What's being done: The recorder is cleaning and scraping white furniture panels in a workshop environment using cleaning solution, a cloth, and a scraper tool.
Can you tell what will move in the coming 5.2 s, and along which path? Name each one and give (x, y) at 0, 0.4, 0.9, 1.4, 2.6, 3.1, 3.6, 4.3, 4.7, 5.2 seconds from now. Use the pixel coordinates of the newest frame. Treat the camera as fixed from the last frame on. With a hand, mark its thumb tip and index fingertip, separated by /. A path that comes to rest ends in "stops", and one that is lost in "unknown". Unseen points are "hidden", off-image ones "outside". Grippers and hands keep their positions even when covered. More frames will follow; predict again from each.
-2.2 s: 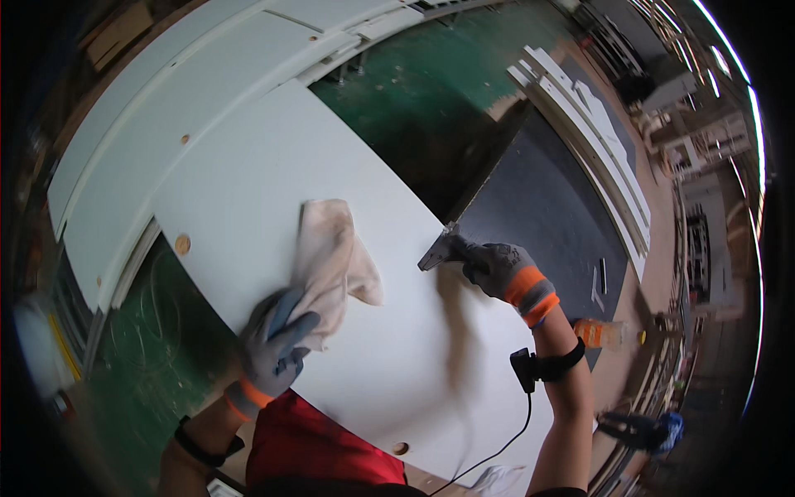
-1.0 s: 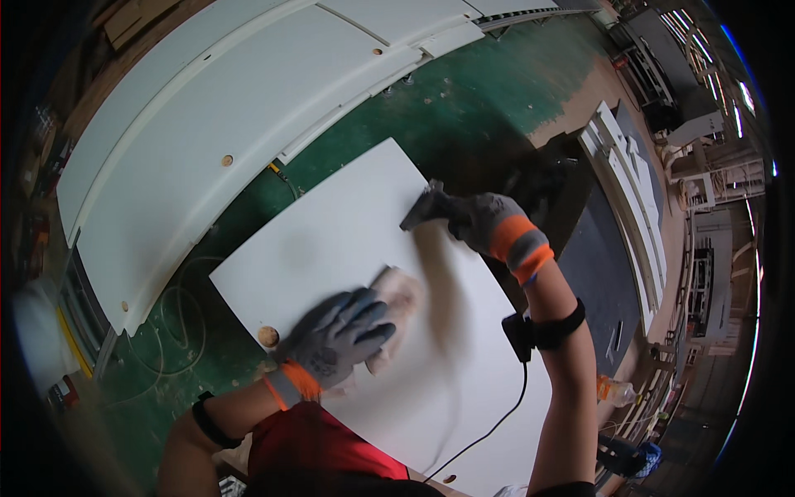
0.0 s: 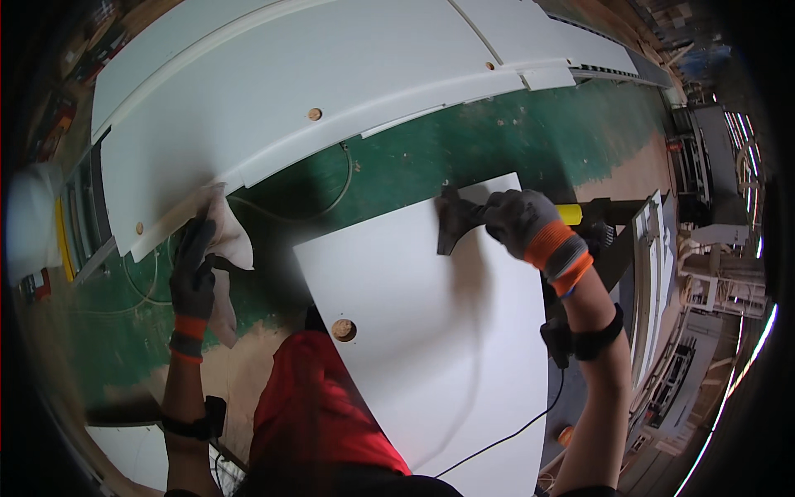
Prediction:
large white panel with hinge holes: (453, 360) (453, 360) (453, 360) (453, 360) (453, 360) (453, 360) (484, 411) (493, 476) (487, 486) (485, 477)
long beige cloth: (224, 255) (209, 261) (231, 236) (232, 292) (494, 233) (360, 104) (494, 237) (424, 493) (495, 456) (513, 455)
yellow-handled scraper: (484, 216) (346, 228) (444, 379) (431, 427) (550, 413) (573, 361) (578, 374) stops
white cloth: outside outside outside outside outside outside outside outside outside (424, 481)
left hand: (203, 261)/(208, 226) (190, 274)/(190, 236) (201, 240)/(208, 201) (203, 289)/(207, 259) (483, 246)/(490, 241) (374, 62)/(384, 45) (483, 239)/(509, 234) (431, 482)/(440, 481) (494, 455)/(508, 455) (510, 456)/(523, 458)
right hand: (495, 224)/(484, 218) (346, 238)/(330, 228) (449, 396)/(446, 389) (431, 437)/(419, 417) (539, 421)/(561, 405) (574, 366)/(582, 355) (538, 470)/(559, 477) outside (466, 496)/outside (404, 473)/(432, 468)

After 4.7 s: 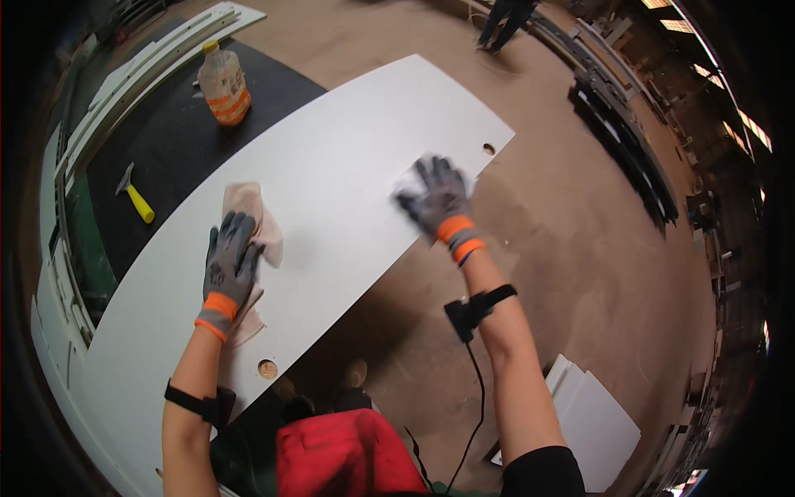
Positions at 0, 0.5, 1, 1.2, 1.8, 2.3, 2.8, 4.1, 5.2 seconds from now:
large white panel with hinge holes: (304, 224) (301, 227) (279, 265) (234, 294) (196, 337) (196, 345) (155, 391) (110, 434) (93, 397)
long beige cloth: (252, 242) (270, 186) (284, 225) (235, 264) (136, 444) (172, 474) (177, 478) (200, 479) (179, 475)
white cloth: (429, 189) (267, 382) (357, 240) (324, 299) (202, 440) (252, 379) (216, 424) (160, 483) (109, 414)
left hand: (249, 248)/(246, 219) (273, 191)/(276, 161) (283, 234)/(291, 202) (228, 282)/(232, 250) (131, 444)/(120, 432) (143, 460)/(142, 452) (145, 462)/(149, 453) (185, 477)/(191, 470) (164, 465)/(164, 453)
right hand: (404, 196)/(427, 159) (276, 401)/(255, 369) (351, 259)/(351, 216) (318, 322)/(312, 279) (209, 445)/(190, 423) (248, 413)/(239, 380) (222, 438)/(208, 414) (149, 481)/(147, 461) (124, 432)/(107, 416)

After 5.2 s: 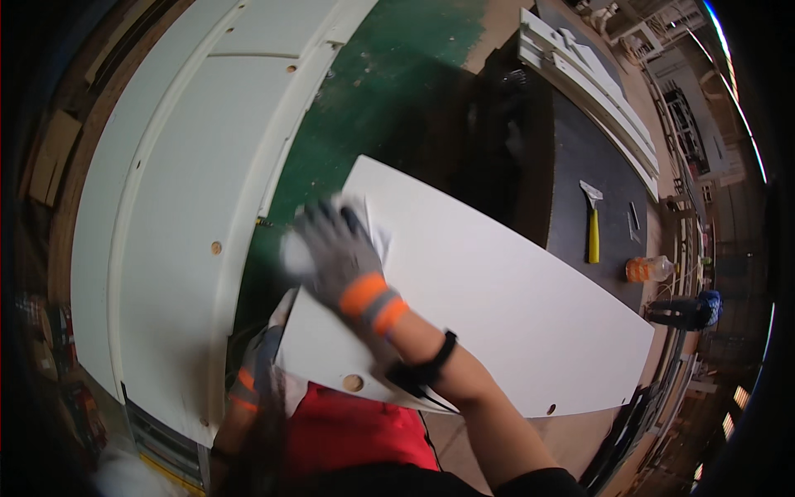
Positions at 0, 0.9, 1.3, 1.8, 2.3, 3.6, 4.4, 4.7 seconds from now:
large white panel with hinge holes: (484, 304) (506, 302) (476, 331) (476, 331) (476, 331) (476, 331) (516, 313) (543, 331)
long beige cloth: (286, 354) (269, 329) (225, 273) (505, 144) (565, 182) (599, 201) stops
white cloth: (333, 239) (403, 193) (565, 280) (506, 254) (605, 303) (645, 331) (561, 433) (598, 449)
left hand: (285, 331)/(292, 314) (272, 308)/(280, 305) (215, 246)/(213, 245) (508, 154)/(509, 136) (569, 187)/(586, 185) (473, 413)/(485, 393) (503, 404)/(523, 381) (540, 443)/(569, 412)
right hand: (308, 267)/(305, 221) (387, 205)/(408, 174) (546, 266)/(564, 264) (474, 263)/(500, 227) (592, 307)/(609, 290) (643, 322)/(646, 321) (579, 429)/(565, 424) (601, 437)/(603, 437)

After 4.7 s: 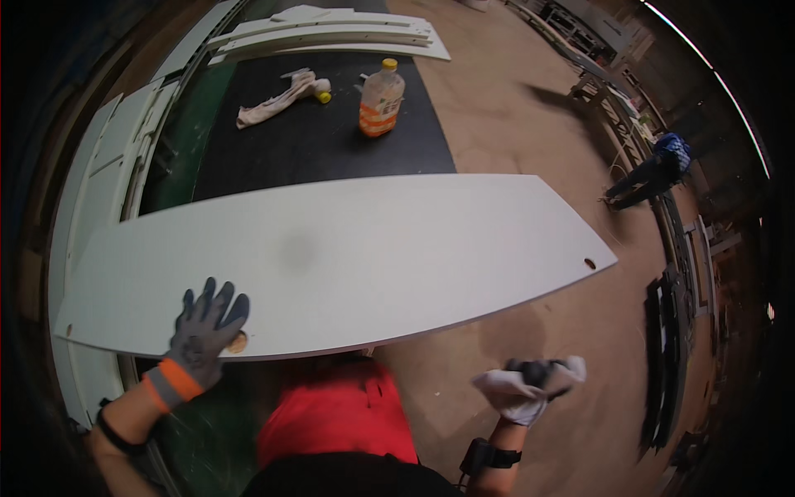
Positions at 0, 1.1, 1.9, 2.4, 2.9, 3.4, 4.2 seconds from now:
large white panel with hinge holes: (354, 261) (331, 178) (372, 289) (381, 274) (353, 262) stops
long beige cloth: (281, 99) (281, 99) (281, 99) (281, 99) (268, 100) (285, 222) (516, 222)
white cloth: (524, 389) (510, 211) (531, 317) (532, 315) (532, 344) (539, 344) (570, 352)
left hand: (214, 354)/(241, 307) (206, 82)/(193, 93) (249, 158)/(238, 167) (221, 82)/(226, 92) (256, 102)/(254, 98) (234, 220)/(230, 190) (532, 234)/(539, 222)
right hand: (513, 367)/(523, 365) (528, 199)/(518, 196) (557, 304)/(541, 297) (563, 303)/(546, 295) (564, 342)/(552, 328) (574, 347)/(568, 332) (597, 358)/(589, 342)

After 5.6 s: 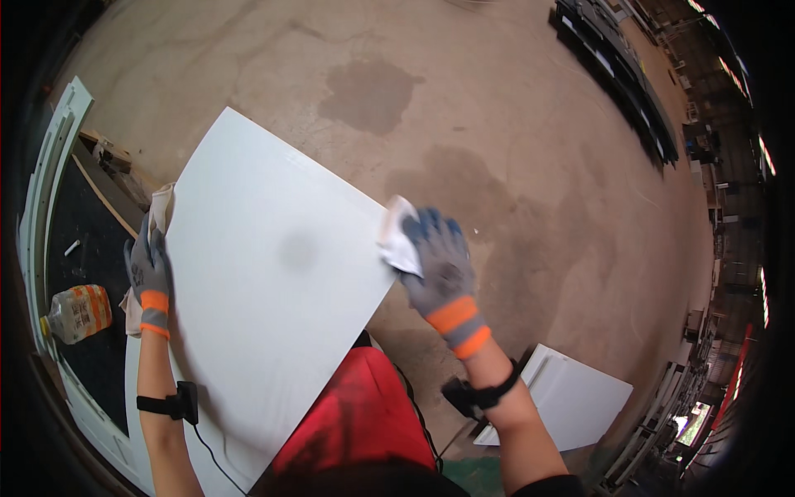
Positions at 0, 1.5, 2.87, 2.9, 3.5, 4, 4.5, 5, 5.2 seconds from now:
large white panel with hinge holes: (248, 335) (271, 340) (261, 331) (266, 324) (235, 372) (236, 371) (233, 371) (225, 365) (225, 376)
long beige cloth: (152, 242) (187, 376) (180, 370) (179, 361) (157, 431) (165, 469) stops
white cloth: (402, 239) (294, 156) (327, 169) (360, 185) (206, 230) (150, 431) (376, 218) (177, 449) (151, 366)
left hand: (153, 232)/(149, 214) (203, 387)/(179, 373) (199, 376)/(171, 356) (197, 373)/(168, 353) (169, 436)/(148, 428) (177, 470)/(165, 469) stops
right hand: (396, 265)/(408, 222) (308, 186)/(293, 140) (307, 177)/(326, 136) (342, 193)/(362, 156) (184, 248)/(183, 205) (168, 462)/(142, 449) (337, 203)/(364, 176) (192, 475)/(165, 466) (156, 384)/(136, 365)

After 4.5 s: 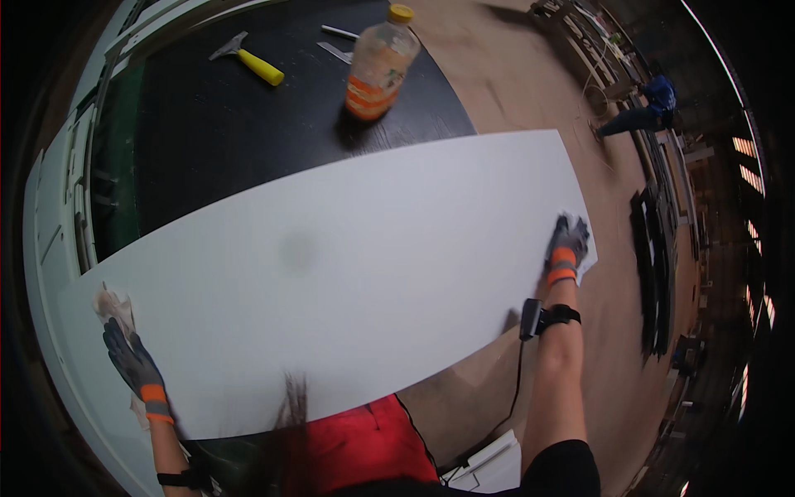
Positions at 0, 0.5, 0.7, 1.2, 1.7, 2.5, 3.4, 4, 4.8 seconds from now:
large white panel with hinge holes: (335, 280) (348, 277) (337, 287) (330, 291) (354, 282) (315, 307) (156, 348) (151, 344) (151, 344)
long beige cloth: (119, 329) (115, 321) (117, 327) (116, 325) (115, 322) (110, 324) (78, 365) (89, 410) (85, 301)
white cloth: (571, 236) (193, 309) (342, 194) (394, 212) (551, 216) (385, 298) (234, 203) (126, 270) (386, 184)
left hand: (131, 335)/(112, 321) (127, 327)/(111, 312) (127, 329)/(110, 315) (127, 330)/(109, 315) (126, 328)/(111, 313) (119, 332)/(105, 318) (83, 361)/(72, 354) (87, 413)/(84, 410) (84, 276)/(75, 261)
right hand: (560, 216)/(577, 214) (176, 356)/(152, 316) (308, 215)/(323, 175) (354, 225)/(375, 180) (532, 202)/(553, 193) (365, 321)/(374, 278) (223, 224)/(224, 188) (126, 286)/(117, 259) (367, 189)/(400, 160)

